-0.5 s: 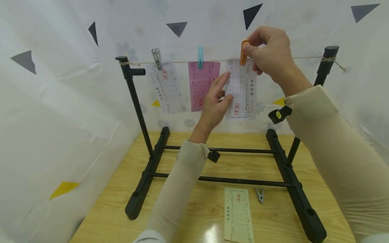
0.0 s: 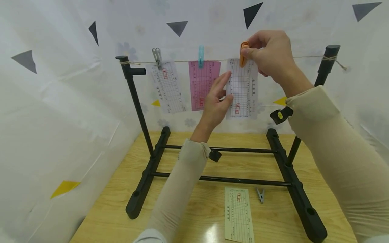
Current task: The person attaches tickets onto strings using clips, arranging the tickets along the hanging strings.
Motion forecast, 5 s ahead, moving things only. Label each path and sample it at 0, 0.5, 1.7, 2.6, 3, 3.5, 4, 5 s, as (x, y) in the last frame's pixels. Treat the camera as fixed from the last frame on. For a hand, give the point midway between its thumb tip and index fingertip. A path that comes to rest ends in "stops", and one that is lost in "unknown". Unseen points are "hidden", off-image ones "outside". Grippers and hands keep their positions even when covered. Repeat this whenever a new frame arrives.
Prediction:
pale yellow ticket: (239, 215) (239, 215) (239, 215) (239, 215) (239, 215) (239, 215) (235, 209) (227, 209)
gray plastic clip: (261, 196) (261, 196) (261, 196) (261, 196) (261, 196) (261, 196) (263, 192) (264, 188)
left hand: (233, 83) (232, 83) (224, 120) (220, 164) (225, 178) (229, 198) (226, 197) (223, 196)
right hand: (244, 48) (244, 48) (272, 105) (272, 166) (272, 174) (267, 191) (262, 195) (266, 191)

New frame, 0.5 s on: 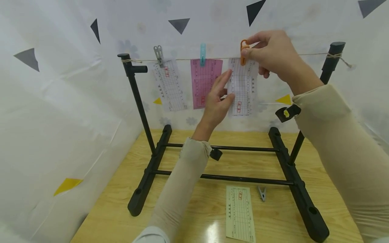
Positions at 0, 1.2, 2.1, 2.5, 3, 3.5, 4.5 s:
pale yellow ticket: (240, 213) (240, 213) (240, 213) (240, 213) (240, 213) (236, 208) (229, 208)
left hand: (235, 81) (226, 119) (222, 163) (227, 177) (230, 196) (227, 196) (225, 194)
right hand: (246, 45) (274, 103) (274, 165) (274, 173) (269, 190) (264, 194) (268, 190)

